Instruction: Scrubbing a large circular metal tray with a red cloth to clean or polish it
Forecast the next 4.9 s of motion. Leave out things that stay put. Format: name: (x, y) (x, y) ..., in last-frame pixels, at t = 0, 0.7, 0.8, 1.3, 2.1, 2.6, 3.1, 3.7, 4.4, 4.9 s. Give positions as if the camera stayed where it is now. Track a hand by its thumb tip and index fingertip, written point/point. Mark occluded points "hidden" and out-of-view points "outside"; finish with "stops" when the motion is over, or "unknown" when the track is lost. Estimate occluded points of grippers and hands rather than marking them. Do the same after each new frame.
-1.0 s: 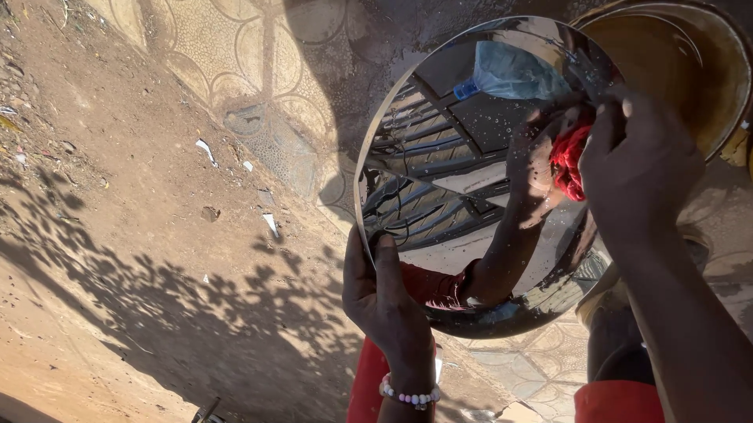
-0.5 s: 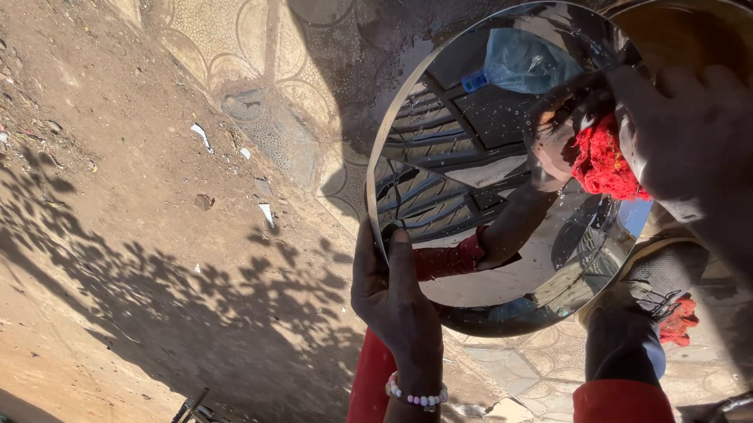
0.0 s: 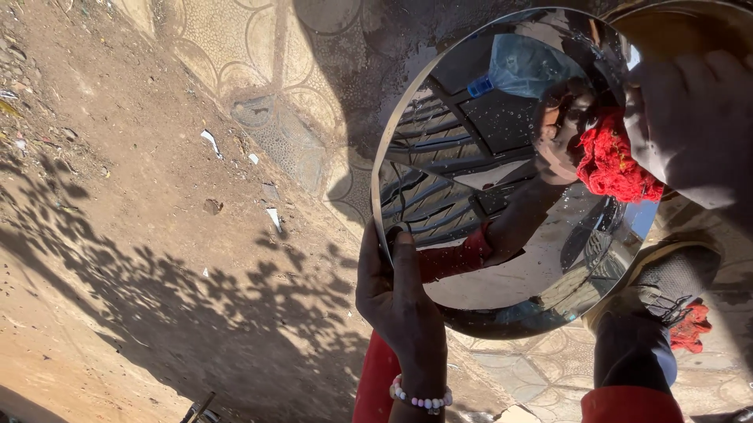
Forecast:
red scrubbing cloth: (614, 160) (611, 161) (611, 159) (625, 148) (545, 27) (615, 73) (633, 104) (628, 91) (580, 165) (563, 169)
left hand: (404, 240)/(374, 219) (395, 237)/(369, 214) (396, 237)/(368, 213) (403, 238)/(375, 215) (401, 235)/(369, 209) (403, 232)/(369, 210) (462, 297)/(426, 260) (448, 286)/(417, 281) (429, 278)/(425, 265) (430, 278)/(428, 265)
right hand: (639, 83)/(647, 86) (625, 75)/(630, 84) (630, 74)/(637, 84) (680, 61)/(692, 40) (550, 59)/(554, 35) (600, 110)/(610, 102) (615, 153)/(644, 122) (591, 119)/(635, 97) (617, 157)/(625, 158) (606, 98)/(626, 76)

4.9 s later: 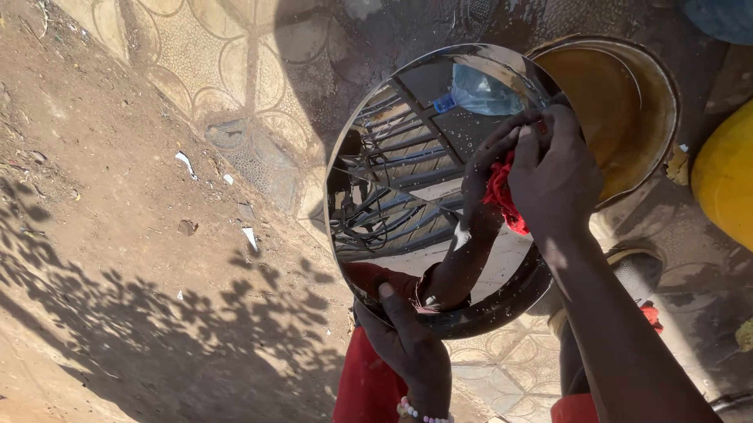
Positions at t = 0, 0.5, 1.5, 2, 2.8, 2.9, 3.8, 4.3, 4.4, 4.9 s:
left hand: (386, 292)/(386, 280) (384, 290)/(382, 278) (386, 284)/(384, 272) (382, 283)/(377, 270) (377, 282)/(371, 269) stops
right hand: (530, 130)/(546, 112) (529, 133)/(543, 103) (532, 137)/(542, 126) (563, 121)/(562, 117) (550, 118)/(570, 127) (551, 120)/(567, 119) (552, 120)/(557, 117) (539, 110)/(553, 118) (537, 106)/(550, 119) (549, 104)/(559, 130)

